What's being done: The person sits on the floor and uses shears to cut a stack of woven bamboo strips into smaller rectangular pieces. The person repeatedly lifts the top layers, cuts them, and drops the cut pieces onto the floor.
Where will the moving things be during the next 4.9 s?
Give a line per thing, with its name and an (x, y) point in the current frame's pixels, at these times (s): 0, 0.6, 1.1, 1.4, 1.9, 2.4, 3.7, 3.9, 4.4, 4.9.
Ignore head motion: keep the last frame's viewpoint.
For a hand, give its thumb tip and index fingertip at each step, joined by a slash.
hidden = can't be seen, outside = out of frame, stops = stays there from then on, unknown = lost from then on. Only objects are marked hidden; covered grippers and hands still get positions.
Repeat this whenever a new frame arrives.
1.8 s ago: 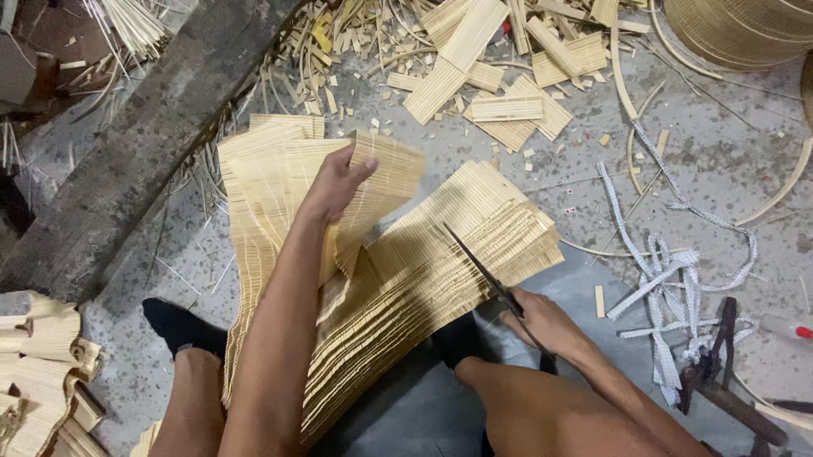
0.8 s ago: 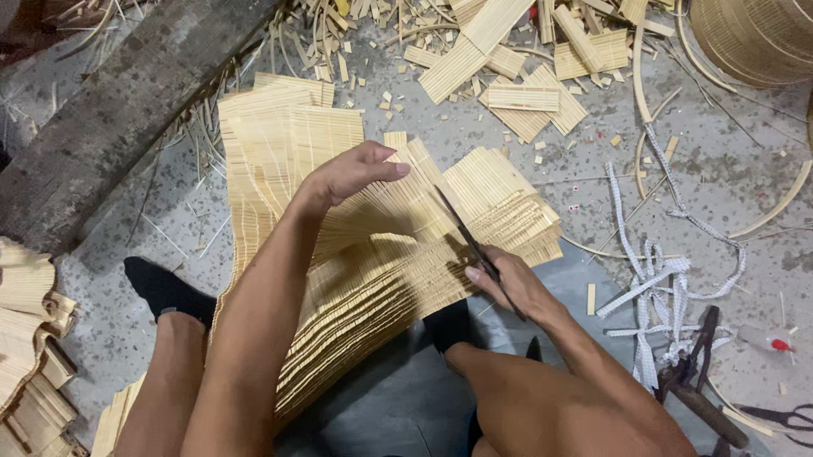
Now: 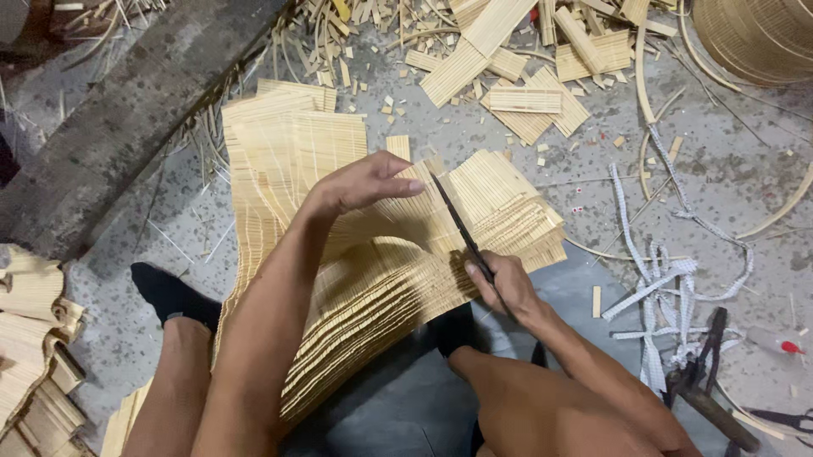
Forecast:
large black shears: (474, 250) (532, 193) (537, 214) (534, 220) (483, 166) hidden (482, 243) (481, 235) (468, 219) (537, 192)
long woven bamboo sheet: (387, 222) (351, 185) (309, 132) (309, 132) (309, 132) (309, 132) (309, 132) (309, 132) (309, 132) hidden
long woven bamboo sheet: (424, 219) (424, 219) (424, 219) (424, 219) (413, 232) hidden (367, 193) (361, 198) (386, 217) (347, 174)
narrow woven bamboo offcut: (399, 149) (399, 149) (474, 117) (455, 106) stops
rectangular woven bamboo offcut: hidden (519, 131) (520, 103) stops
left hand: (420, 188)/(416, 197) (368, 123)/(358, 116) (449, 162)/(443, 146) (466, 219)/(456, 184) (450, 177)/(441, 185) (113, 161)/(107, 150) (413, 166)/(420, 161) (406, 159)/(416, 153) (422, 181)/(430, 172) (369, 129)/(351, 121)
right hand: (468, 264)/(480, 272) (512, 213)/(514, 207) (520, 237)/(524, 259) (517, 242)/(521, 259) (470, 190)/(490, 192) (204, 205)/(213, 176) (478, 262)/(487, 266) (483, 262)/(492, 264) (466, 247)/(480, 247) (516, 211)/(522, 214)

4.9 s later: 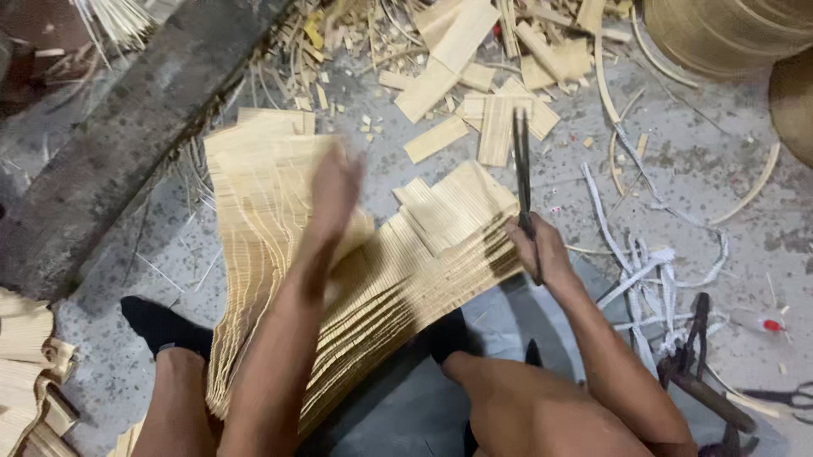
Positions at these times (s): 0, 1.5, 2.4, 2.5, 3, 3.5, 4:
large black shears: (525, 209) (491, 267) (468, 259) (469, 258) (466, 257) (472, 268) (470, 264)
long woven bamboo sheet: (337, 209) (316, 162) stops
long woven bamboo sheet: (387, 254) (374, 208) (373, 226) (376, 225) (377, 224) (379, 229) (383, 229)
left hand: (357, 159)/(339, 152) (390, 168)/(400, 165) (415, 176)/(411, 175) (413, 185)/(410, 180) (406, 192)/(410, 186) (411, 195)/(411, 195) (414, 198)/(417, 192)
right hand: (505, 229)/(512, 231) (495, 295)/(499, 283) (474, 295)/(472, 287) (473, 295)/(470, 289) (468, 296)/(467, 290) (469, 293)/(478, 284) (475, 285)/(481, 290)

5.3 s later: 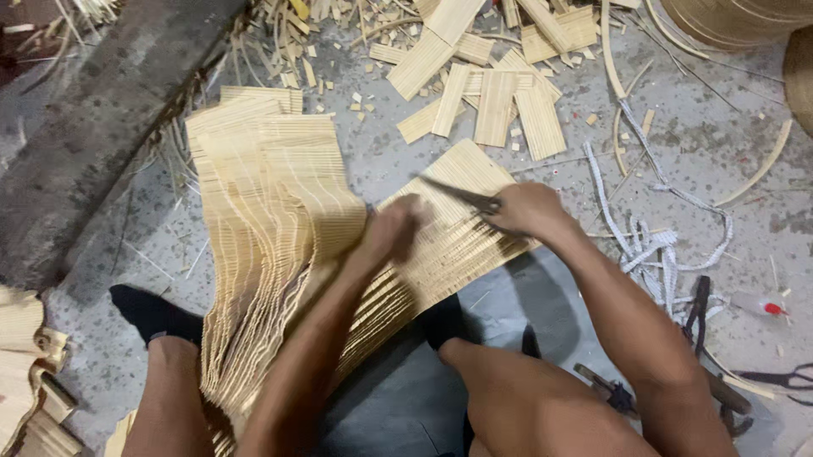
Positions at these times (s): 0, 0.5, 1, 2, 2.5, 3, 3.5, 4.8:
large black shears: (475, 199) (499, 189) (469, 191) (478, 202) (486, 264) (471, 254) (463, 257) (456, 238)
long woven bamboo sheet: (413, 209) (409, 214) (408, 216) (397, 175) (358, 193) (364, 211) (360, 222) (371, 231)
left hand: (425, 213)/(416, 196) (444, 226)/(428, 181) (434, 233)/(434, 185) (410, 144)/(406, 143) (373, 147)/(382, 141) (370, 164)/(383, 160) (393, 174)/(400, 174) (398, 198)/(403, 187)
right hand: (488, 219)/(506, 218) (476, 214)/(506, 219) (458, 226)/(491, 221) (468, 222)/(492, 222) (488, 294)/(500, 292) (473, 289)/(478, 279) (466, 293)/(464, 277) (463, 258)/(477, 268)

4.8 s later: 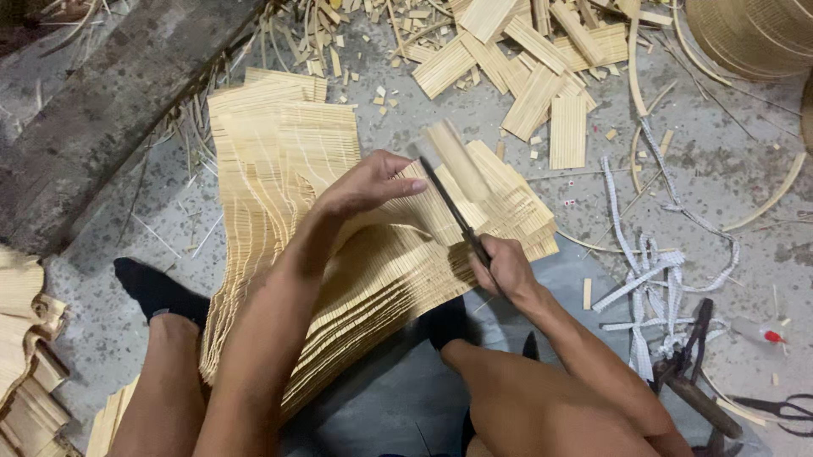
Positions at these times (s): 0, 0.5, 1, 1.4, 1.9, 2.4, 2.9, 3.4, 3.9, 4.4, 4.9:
large black shears: (467, 232) (552, 208) (528, 203) (549, 169) (523, 280) (484, 254) (501, 263) (478, 244) (470, 236) (539, 184) (574, 191)
long woven bamboo sheet: (391, 213) (325, 153) (325, 153) (325, 153) (325, 153) (325, 153) (325, 153) (325, 153) (325, 153) hidden hidden
long woven bamboo sheet: hidden (398, 222) (418, 203) (410, 221) (392, 209) (388, 211) (375, 205) (387, 219) (408, 235) (331, 187) (333, 177)
wide woven bamboo offcut: (457, 161) (468, 153) (447, 117) (436, 97) stops
left hand: (419, 185)/(422, 175) (481, 222)/(444, 184) (433, 146)/(431, 171) (439, 201)/(452, 190) (418, 164)/(427, 165) (423, 176)/(431, 172) (398, 158)/(411, 153) (410, 178)/(423, 172) (444, 205)/(447, 205) (369, 128)/(349, 113) (454, 222)/(437, 183)
right hand: (472, 252)/(486, 264) (523, 245)/(530, 220) (510, 229)/(515, 211) (489, 212)/(504, 204) (520, 308)/(522, 298) (476, 281)/(490, 280) (495, 289)/(499, 282) (480, 280)/(472, 268) (468, 265)/(468, 253) (516, 212)/(524, 220) (549, 209)/(548, 225)

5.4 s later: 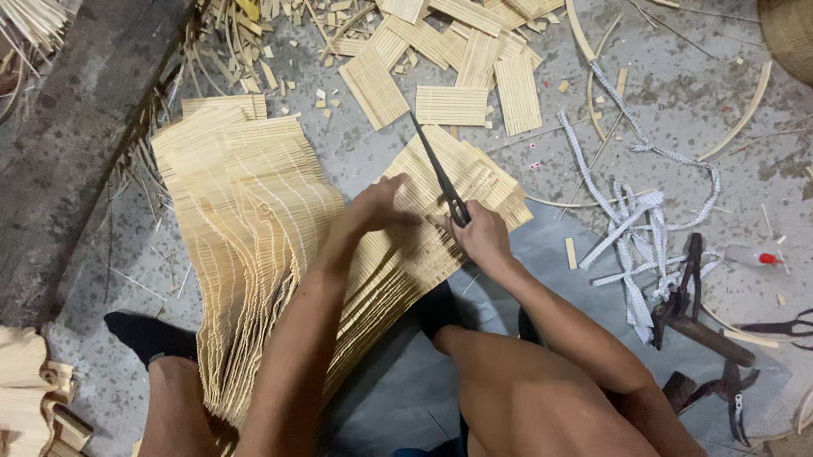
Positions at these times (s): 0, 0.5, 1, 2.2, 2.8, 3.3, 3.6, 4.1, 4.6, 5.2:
large black shears: (448, 190) (432, 166) (454, 246) (432, 247) (467, 192) (508, 198) (510, 201) (490, 228) (442, 238) (444, 253)
long woven bamboo sheet: (387, 209) (369, 205) (319, 200) (334, 237) (299, 192) (287, 207) stops
long woven bamboo sheet: hidden hidden hidden hidden (357, 239) (357, 239) (357, 239) (368, 213) (327, 230) (312, 242)
rectangular woven bamboo offcut: hidden hidden hidden hidden (392, 189) (392, 174) (476, 132) stops
left hand: (417, 223)/(404, 175) (402, 155)/(399, 159) (317, 154)/(329, 147) (352, 194)/(365, 187) (307, 143)/(299, 137) (422, 187)/(391, 169) (447, 210)/(418, 171) (395, 172)/(386, 160) (365, 186)/(370, 176) (365, 196)/(376, 190)
right hand: (436, 220)/(465, 224) (437, 200)/(456, 191) (460, 277)/(465, 263) (437, 273)/(443, 267) (463, 218)/(463, 222) (489, 241)/(485, 216) (492, 245)/(490, 223) (485, 267)/(484, 249) (460, 286)/(467, 278) (449, 289)/(461, 282)

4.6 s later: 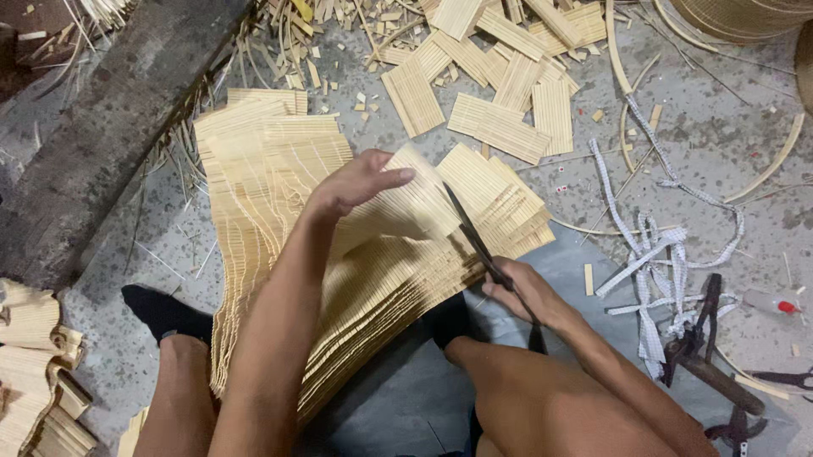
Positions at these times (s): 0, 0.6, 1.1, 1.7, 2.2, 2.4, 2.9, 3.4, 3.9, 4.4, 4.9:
large black shears: (474, 239) (475, 253) (476, 253) (520, 209) (521, 221) (478, 185) (488, 190) (471, 249) (461, 244) (463, 246) (479, 203)
long woven bamboo sheet: (381, 213) (379, 222) (383, 226) (336, 207) (302, 160) stops
long woven bamboo sheet: hidden hidden hidden (403, 231) (403, 231) (415, 215) (392, 171) (376, 203) (374, 214) (374, 217) (383, 203)
left hand: (412, 178)/(412, 170) (411, 187)/(419, 184) (418, 197)/(418, 187) (372, 144)/(352, 133) (447, 211)/(439, 181) (440, 183)/(451, 162) (401, 136)/(399, 133) (386, 167)/(395, 165) (391, 179)/(402, 178) (394, 184)/(406, 181) (388, 161)/(387, 153)
right hand: (487, 288)/(493, 281) (477, 289)/(489, 283) (478, 280)/(480, 269) (503, 239)/(510, 239) (502, 241)/(515, 244) (463, 213)/(485, 215) (470, 215)/(494, 224) (471, 277)/(475, 273) (461, 273)/(459, 269) (467, 270)/(473, 274) (477, 227)/(476, 233)

